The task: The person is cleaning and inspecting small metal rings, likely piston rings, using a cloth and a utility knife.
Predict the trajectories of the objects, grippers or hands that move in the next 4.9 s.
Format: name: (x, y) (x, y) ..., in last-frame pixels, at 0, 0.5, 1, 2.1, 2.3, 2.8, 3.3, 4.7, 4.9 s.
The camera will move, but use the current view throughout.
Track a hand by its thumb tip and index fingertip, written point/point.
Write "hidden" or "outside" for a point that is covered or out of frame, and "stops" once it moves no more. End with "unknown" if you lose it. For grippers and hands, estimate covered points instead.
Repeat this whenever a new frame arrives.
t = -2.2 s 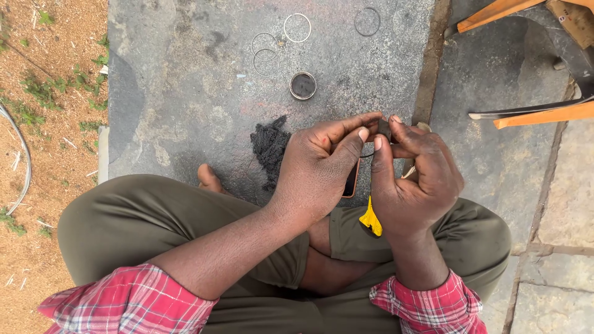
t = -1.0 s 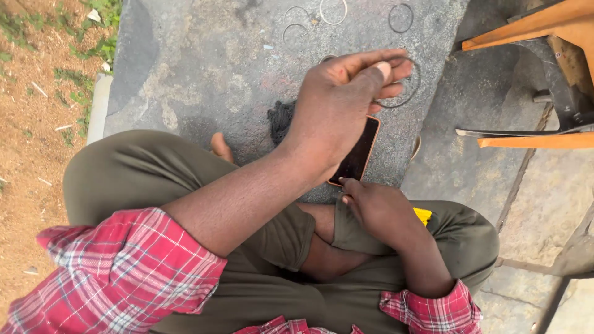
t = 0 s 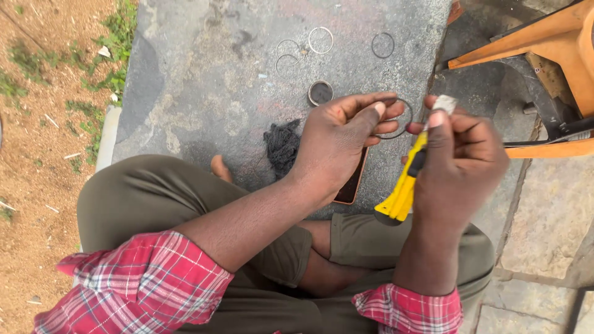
dark corrugated metal ring: (388, 118) (389, 107) (383, 111) (369, 95) (374, 94) (391, 121) (385, 117) (377, 112) (375, 112)
yellow utility knife: (413, 165) (401, 170) (420, 143) (401, 213) (409, 177) (410, 164) (421, 164) stops
left hand: (378, 109)/(393, 98) (384, 112)/(394, 104) (385, 121)/(392, 103) (370, 102)/(380, 82) (376, 116)/(384, 84) (394, 136)/(400, 110) (395, 137)/(399, 124) (380, 129)/(386, 122) (379, 131)/(385, 125)
right hand: (437, 114)/(433, 125) (404, 126)/(407, 126) (407, 122)/(419, 118) (348, 212)/(351, 204) (391, 165)/(396, 165) (414, 137)/(427, 136) (405, 137)/(414, 130) stops

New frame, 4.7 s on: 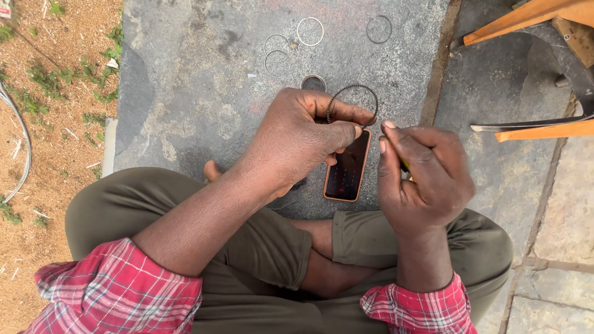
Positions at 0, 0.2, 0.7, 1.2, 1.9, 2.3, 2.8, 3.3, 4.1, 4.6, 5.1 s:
dark corrugated metal ring: (353, 109) (350, 109) (352, 112) (356, 117) (353, 112) (350, 111) (354, 108) (354, 111) (359, 119) (361, 120) (354, 112)
yellow utility knife: (404, 164) (409, 164) (403, 163) (403, 161) (407, 166) (418, 164) (407, 174) (408, 175) (405, 177) (406, 176) (409, 181)
left hand: (355, 128)/(365, 119) (354, 130)/(364, 122) (355, 135)/(366, 126) (358, 140)/(367, 132) (355, 139)/(367, 131) (351, 134)/(363, 128) (355, 135)/(366, 126) (356, 136)/(368, 127) (361, 142)/(370, 134) (363, 143)/(371, 136) (357, 136)/(370, 130)
right hand: (387, 134)/(392, 128) (389, 134)/(394, 128) (383, 136)/(388, 130) (383, 136)/(388, 130) (384, 137)/(390, 133) (399, 135)/(415, 121) (384, 140)/(393, 140) (384, 141)/(393, 142) (382, 141)/(390, 141) (384, 139)/(391, 141) (386, 143)/(396, 150)

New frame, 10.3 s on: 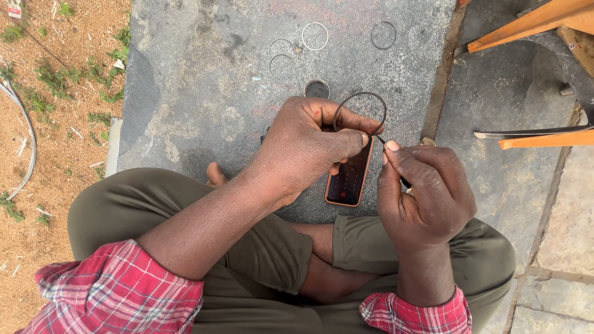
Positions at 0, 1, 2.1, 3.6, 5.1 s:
right hand: (385, 151)/(393, 152) (391, 150)/(399, 153) (396, 151)/(408, 152) (384, 151)/(392, 148) (380, 151)/(387, 151)

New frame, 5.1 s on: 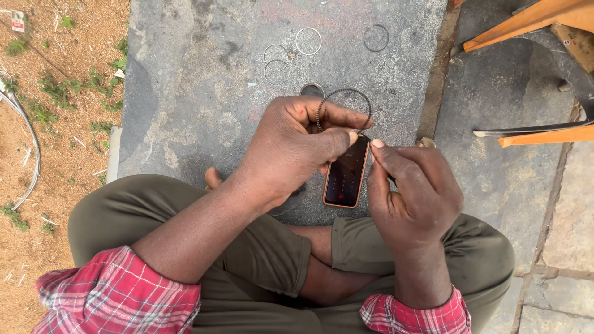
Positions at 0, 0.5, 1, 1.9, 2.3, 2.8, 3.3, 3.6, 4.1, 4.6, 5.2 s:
yellow utility knife: (394, 184) (401, 189) (401, 187) (407, 186) (402, 191) (394, 187) (400, 192) (396, 189) (383, 172) (399, 191) (401, 190)
left hand: (352, 136)/(362, 124) (350, 139)/(363, 125) (356, 141)/(371, 127) (349, 136)/(362, 122) (353, 138)/(367, 124) (356, 143)/(368, 130) (349, 132)/(364, 120) (352, 134)/(366, 122) (341, 126)/(355, 112) (354, 136)/(365, 118) (360, 145)/(361, 83)
right hand: (374, 152)/(380, 151) (378, 155)/(386, 153) (378, 152)/(386, 152) (385, 152)/(394, 152) (378, 155)/(387, 154) (374, 154)/(380, 151) (378, 155)/(385, 154) (375, 154)/(382, 153) (367, 149)/(370, 146) (378, 156)/(386, 154) (380, 153)/(387, 152)

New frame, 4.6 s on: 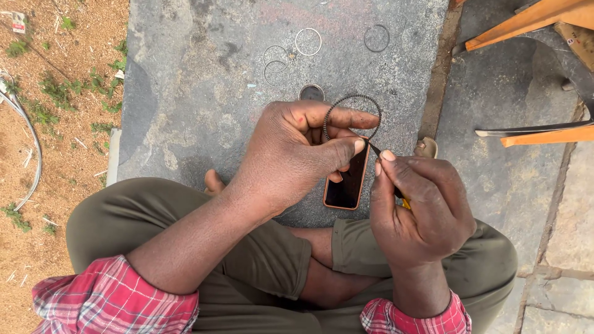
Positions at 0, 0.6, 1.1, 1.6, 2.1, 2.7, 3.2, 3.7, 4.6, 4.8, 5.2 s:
dark corrugated metal ring: (353, 119) (355, 118) (345, 100) (354, 116) (356, 117) (366, 131) (375, 140) (364, 129) (353, 113) stops
yellow utility knife: (403, 198) (404, 196) (413, 188) (401, 191) (398, 189) (394, 205) (396, 204) (393, 198) (396, 189) stops
left hand: (357, 141)/(368, 122) (363, 150)/(364, 86) (351, 127)/(346, 77) (358, 138)/(360, 94) (359, 142)/(363, 96) (368, 154)/(371, 110) (374, 166)/(383, 125) (366, 157)/(373, 117) (357, 143)/(363, 103) (358, 143)/(364, 106) (361, 148)/(366, 106)
right hand: (381, 161)/(390, 159) (383, 158)/(390, 157) (391, 153)/(400, 150) (381, 157)/(387, 153) (379, 153)/(387, 150) (407, 151)/(397, 138) (399, 154)/(395, 155) (396, 153)/(387, 148) (380, 157)/(388, 144) stops

